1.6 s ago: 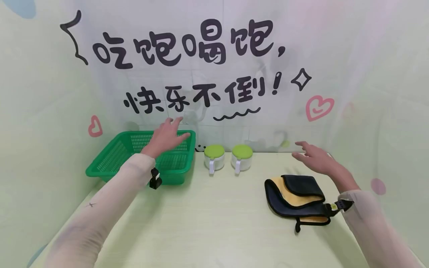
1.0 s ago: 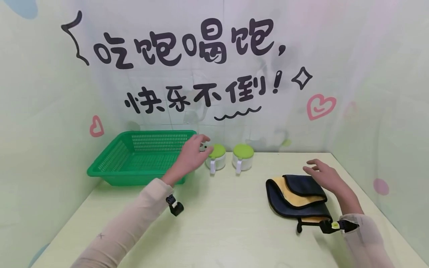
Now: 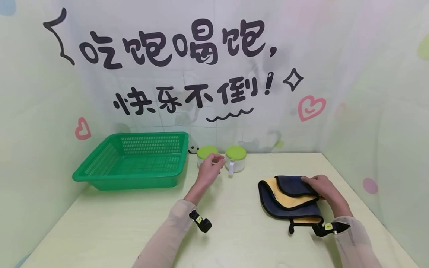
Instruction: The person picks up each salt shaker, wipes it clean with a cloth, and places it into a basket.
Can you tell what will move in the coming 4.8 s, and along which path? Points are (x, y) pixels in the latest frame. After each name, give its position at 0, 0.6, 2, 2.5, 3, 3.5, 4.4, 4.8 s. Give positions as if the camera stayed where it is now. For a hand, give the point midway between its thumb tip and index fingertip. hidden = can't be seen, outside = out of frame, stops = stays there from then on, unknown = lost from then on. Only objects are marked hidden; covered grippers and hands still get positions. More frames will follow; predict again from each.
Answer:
salt shaker with green lid: (235, 159) (235, 159) (235, 159) (236, 159) (235, 162) (234, 162) (245, 155) (250, 156)
navy and yellow cloth: (290, 199) (290, 199) (290, 196) (297, 187) (294, 184) (295, 183) (292, 183) (289, 190)
left hand: (218, 158) (222, 158) (225, 164) (229, 166) (231, 169) (228, 167) (232, 160) (235, 162)
right hand: (299, 184) (293, 182) (288, 173) (290, 160) (290, 158) (289, 161) (286, 158) (276, 161)

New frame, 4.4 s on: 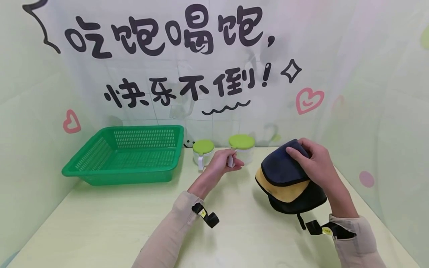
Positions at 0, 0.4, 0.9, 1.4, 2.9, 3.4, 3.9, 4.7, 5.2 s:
salt shaker with green lid: (241, 150) (247, 151) (256, 152) (255, 151) (232, 154) (227, 151) stops
navy and yellow cloth: (289, 179) (286, 186) (277, 192) (272, 192) (255, 200) (256, 202) (254, 199) (255, 202) (251, 195)
left hand: (229, 155) (232, 156) (239, 160) (240, 162) (215, 165) (209, 161) stops
right hand: (284, 152) (273, 156) (256, 166) (252, 165) (229, 170) (227, 176) (227, 172) (226, 175) (228, 169)

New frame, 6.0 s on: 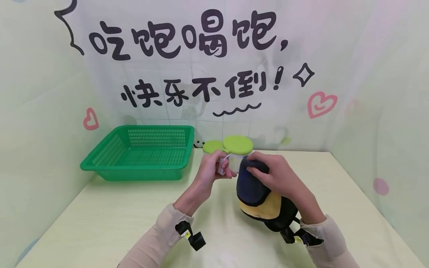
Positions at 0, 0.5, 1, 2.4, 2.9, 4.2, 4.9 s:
navy and yellow cloth: (263, 195) (266, 203) (264, 202) (267, 205) (263, 198) (263, 199) (267, 204)
right hand: (240, 167) (238, 175) (238, 174) (238, 177) (239, 171) (240, 171) (239, 176)

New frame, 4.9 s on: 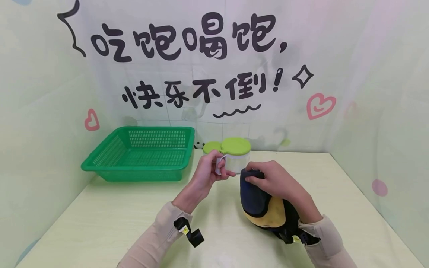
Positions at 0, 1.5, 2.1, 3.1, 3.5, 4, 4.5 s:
navy and yellow cloth: (267, 204) (262, 194) (267, 200) (265, 197) (269, 204) (267, 198) (269, 202)
right hand: (239, 177) (243, 165) (242, 170) (243, 167) (242, 174) (243, 168) (243, 172)

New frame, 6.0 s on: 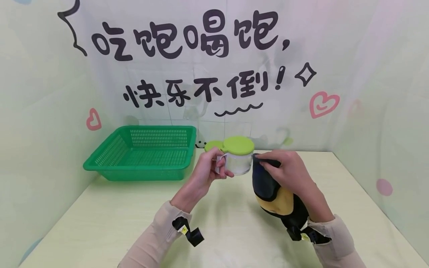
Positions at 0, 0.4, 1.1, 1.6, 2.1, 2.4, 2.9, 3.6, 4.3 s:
right hand: (252, 161) (251, 164) (250, 166) (252, 162) (253, 165) (255, 158) (253, 166) (255, 164) (259, 155)

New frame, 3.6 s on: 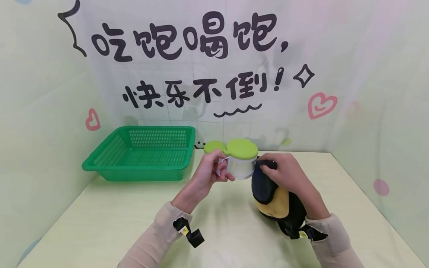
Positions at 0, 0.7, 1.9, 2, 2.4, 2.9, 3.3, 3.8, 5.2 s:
salt shaker with green lid: (241, 159) (242, 160) (244, 162) (244, 162) (244, 162) (246, 164) (247, 165) (247, 166) (250, 170)
navy and yellow cloth: (276, 197) (276, 187) (276, 195) (277, 199) (276, 195) (275, 186) (274, 201) (275, 196) (269, 191)
right hand: (254, 164) (257, 155) (254, 162) (253, 167) (254, 163) (260, 154) (253, 166) (254, 161) (253, 157)

